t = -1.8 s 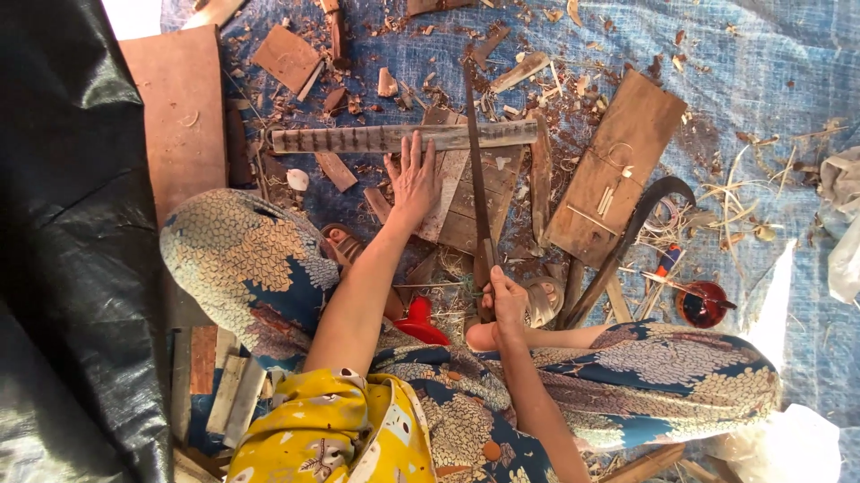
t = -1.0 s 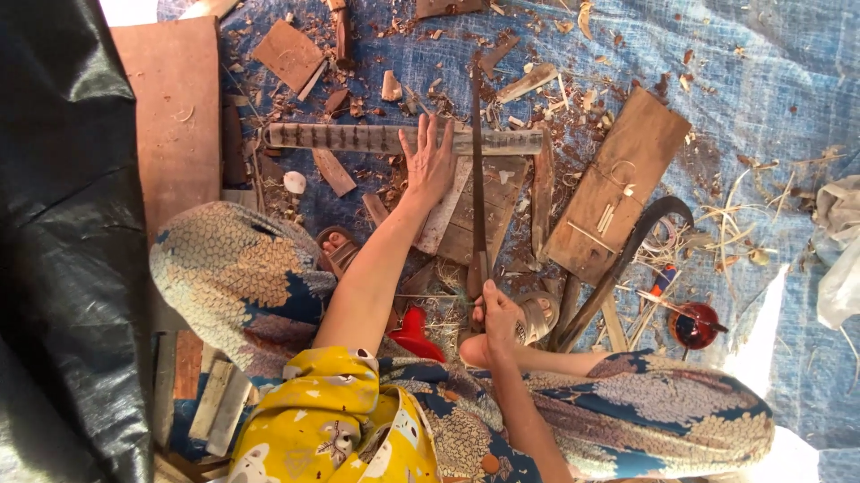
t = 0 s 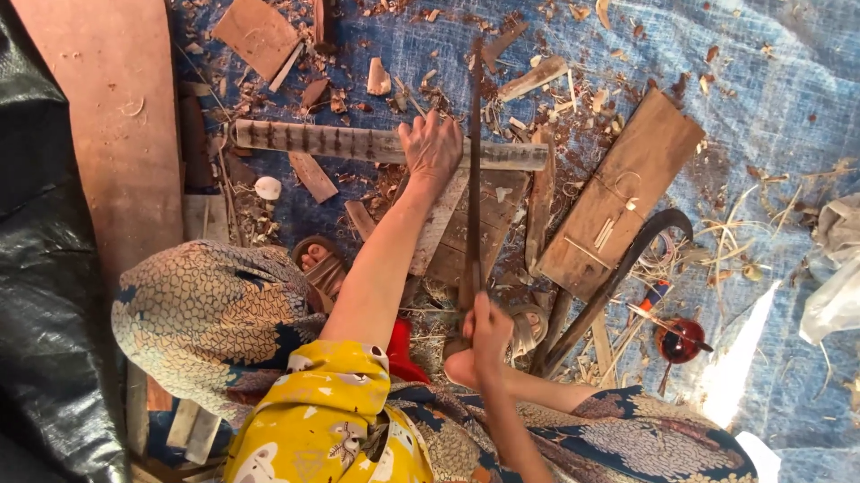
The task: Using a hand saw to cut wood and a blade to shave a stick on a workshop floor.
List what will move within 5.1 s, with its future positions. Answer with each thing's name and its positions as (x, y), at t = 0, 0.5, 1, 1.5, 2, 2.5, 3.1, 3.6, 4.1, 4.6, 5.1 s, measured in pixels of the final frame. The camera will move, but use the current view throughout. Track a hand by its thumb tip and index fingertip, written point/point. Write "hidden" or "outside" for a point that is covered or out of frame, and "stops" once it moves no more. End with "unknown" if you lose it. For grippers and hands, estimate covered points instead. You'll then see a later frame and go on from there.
hand saw: (474, 199) (477, 154) (476, 145) (476, 162) (478, 205) (476, 212) (479, 163) (478, 215) (482, 207) stops
left hand: (454, 121)/(447, 131) (455, 125)/(447, 133) (452, 122)/(446, 132) (453, 124)/(446, 133) (451, 116)/(445, 129) (454, 121)/(448, 130) (457, 127)/(451, 134) (458, 125)/(450, 132) (467, 152)/(466, 135) (465, 169)/(463, 136) (466, 168)/(462, 139)
right hand: (480, 295)/(466, 333) (487, 250)/(470, 288) (487, 239)/(468, 269) (482, 260)/(463, 297) (487, 310)/(478, 334) (478, 322)/(472, 330) (492, 256)/(483, 281) (486, 320)/(477, 340) (490, 318)/(481, 337) (490, 314)/(479, 334) (498, 315)/(486, 334)

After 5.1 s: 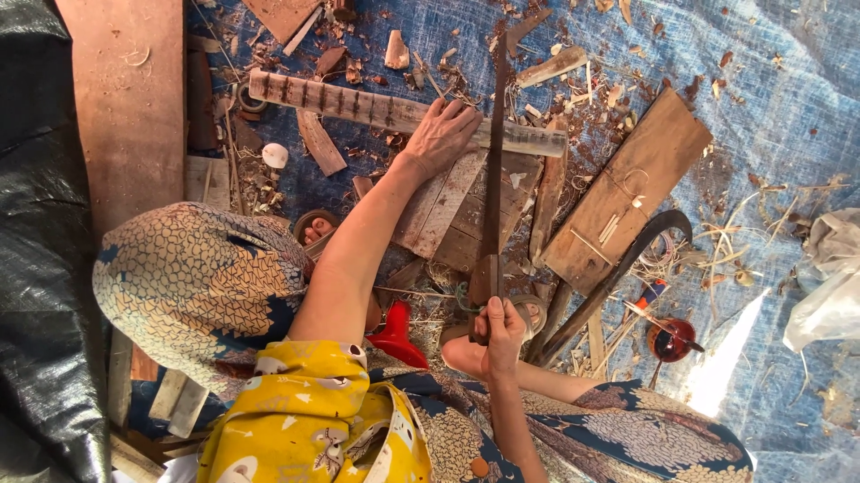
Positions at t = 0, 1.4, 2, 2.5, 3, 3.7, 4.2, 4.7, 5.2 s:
hand saw: (493, 188) (490, 156) (486, 169) (483, 186) (486, 193) (485, 163) (483, 197) (483, 198) (485, 187)
left hand: (478, 146)/(477, 116) (478, 101)/(465, 117) (476, 110)/(464, 118) (475, 105)/(465, 117) (472, 107)/(461, 125) (473, 106)/(462, 119) (472, 103)/(461, 117) (469, 105)/(457, 122) (473, 106)/(463, 119)
right hand: (499, 298)/(485, 316) (491, 264)/(471, 283) (493, 272)/(474, 302) (485, 299)/(465, 319) (484, 303)/(478, 323) (484, 270)/(470, 299) (493, 314)/(477, 340) (485, 314)/(476, 337) (489, 297)/(476, 326)

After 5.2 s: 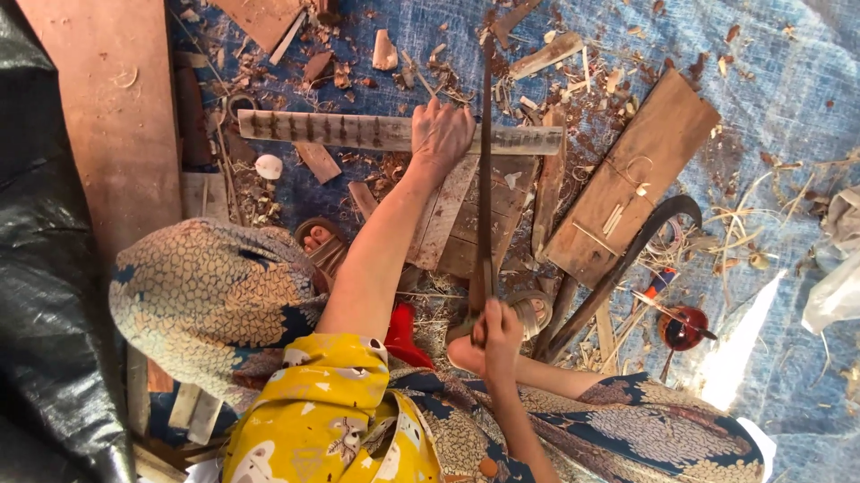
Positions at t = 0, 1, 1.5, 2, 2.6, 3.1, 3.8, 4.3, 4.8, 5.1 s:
hand saw: (485, 190) (490, 198) (489, 198) (489, 185) (490, 174) (491, 162) (487, 176) (486, 188) stops
left hand: (469, 110)/(460, 123) (447, 146)/(435, 113) (415, 128)/(418, 112) (410, 134)/(417, 118) (416, 128)/(421, 118) (415, 126)/(419, 118) (410, 132)/(417, 119) (409, 131)/(415, 119) (401, 137)/(412, 109) (401, 134)/(413, 117)
right hand: (495, 300)/(484, 330) (496, 309)/(486, 328) (496, 308)/(488, 328) (494, 297)/(487, 314) (499, 282)/(489, 304) (503, 259)/(496, 282) (495, 285)/(485, 305) (496, 297)/(487, 318) (510, 289)/(500, 307) (502, 294)/(494, 314)

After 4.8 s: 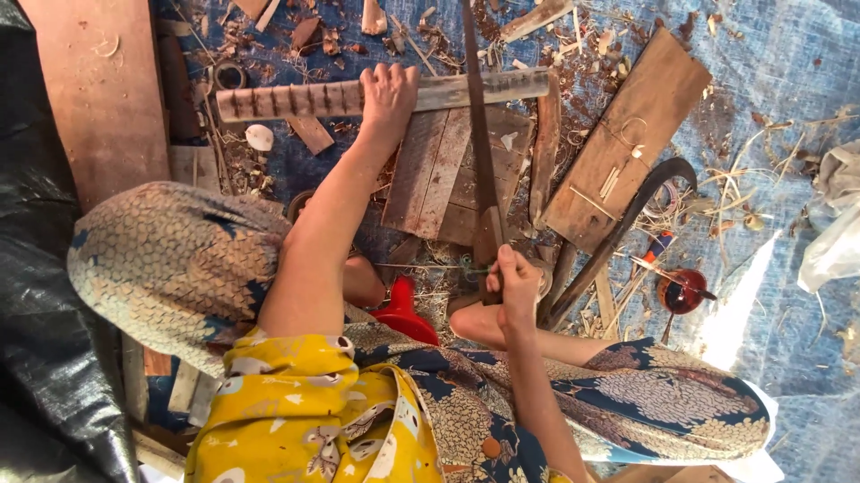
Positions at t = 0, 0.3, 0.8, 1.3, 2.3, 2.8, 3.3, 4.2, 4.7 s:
long wooden slat with dark stripes: (384, 97) (386, 100) (385, 107) (386, 111) (383, 114) (386, 107) (388, 114) stops
hand saw: (481, 145) (478, 150) (477, 151) (478, 167) (472, 155) (477, 161) (475, 124) (474, 97) (476, 135)
left hand: (392, 106)/(402, 76) (392, 103)/(403, 84) (395, 98)/(405, 84) (395, 103)/(404, 92) (401, 96)/(402, 101) (391, 103)/(401, 87) (406, 99)/(407, 102) stops
right hand: (504, 250)/(494, 269) (496, 256)/(489, 276) (496, 259)/(490, 280) (501, 267)/(493, 286) (492, 255)/(480, 284) (499, 265)/(492, 286) (492, 215)/(480, 246) (492, 190)/(479, 220) (493, 226)/(479, 256)

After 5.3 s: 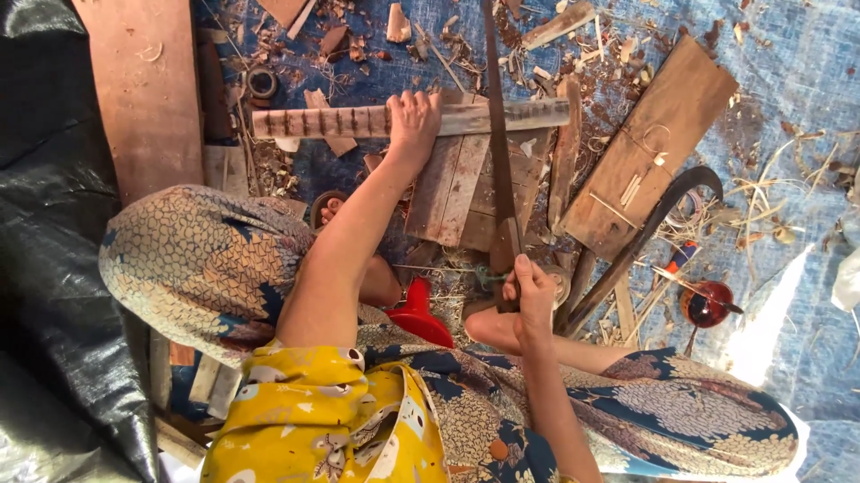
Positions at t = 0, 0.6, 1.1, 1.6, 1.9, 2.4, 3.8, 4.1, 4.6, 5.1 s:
long wooden slat with dark stripes: (411, 119) (414, 127) (408, 124) (412, 125) (406, 122) (405, 94) (645, 169) (604, 159) (531, 180) (482, 117)
hand saw: (500, 158) (501, 146) (497, 140) (498, 139) (494, 170) (576, 166) (570, 137) (570, 137) (570, 137) (564, 156)
left hand: (417, 122)/(424, 99) (426, 112)/(429, 110) (426, 109)/(427, 110) (428, 111)/(429, 110) (426, 105)/(424, 106) (397, 102)/(403, 76) (609, 206)/(599, 208) (622, 202)/(614, 171) (538, 199)/(535, 162) (484, 138)/(470, 104)
right hand: (523, 259)/(513, 276) (526, 241)/(513, 273) (519, 233)/(505, 260) (516, 231)/(502, 264) (516, 267)/(502, 296) (567, 254)/(548, 274) (679, 207)/(663, 163) (632, 216)/(609, 168) (593, 201)/(587, 190) (493, 226)/(540, 190)

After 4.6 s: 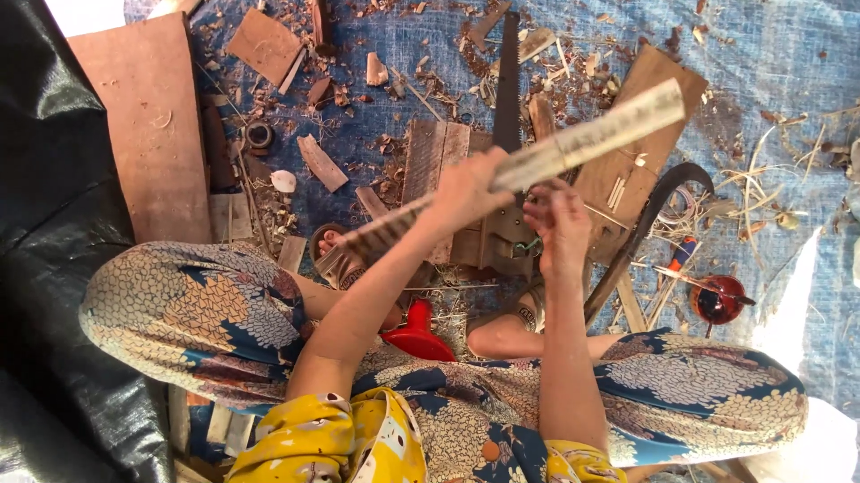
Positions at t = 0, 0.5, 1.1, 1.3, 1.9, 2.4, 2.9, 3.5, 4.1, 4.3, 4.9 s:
long wooden slat with dark stripes: (500, 181) (440, 131) (427, 161) (432, 156) (412, 164) (404, 170) (405, 181) (402, 180) (396, 173) (396, 167) (400, 162)
hand saw: (507, 137) (504, 152) (545, 146) (504, 155) stops
thin pale wooden stick: (605, 216) (605, 216) (605, 216) (605, 216) (605, 216) (605, 216) hidden hidden (595, 187) (604, 190) (543, 150)
left hand: (510, 198)/(502, 164) (444, 150)/(430, 122) (434, 139)/(432, 134) (438, 140)/(437, 134) (424, 146)/(417, 136) (424, 150)/(414, 139) (428, 158)/(419, 149) (436, 176)/(427, 143) (433, 177)/(432, 144) (430, 171)/(436, 144) (432, 168)/(438, 135)
right hand: (560, 190)/(555, 181) (479, 231)/(516, 190) (523, 225)/(555, 185) (549, 200)/(579, 185) (588, 202)/(589, 201) (585, 198)/(590, 199) (604, 195)/(599, 200) (592, 202)/(587, 197) (594, 196)/(592, 190) (589, 197)/(596, 186) (543, 170)/(549, 162)

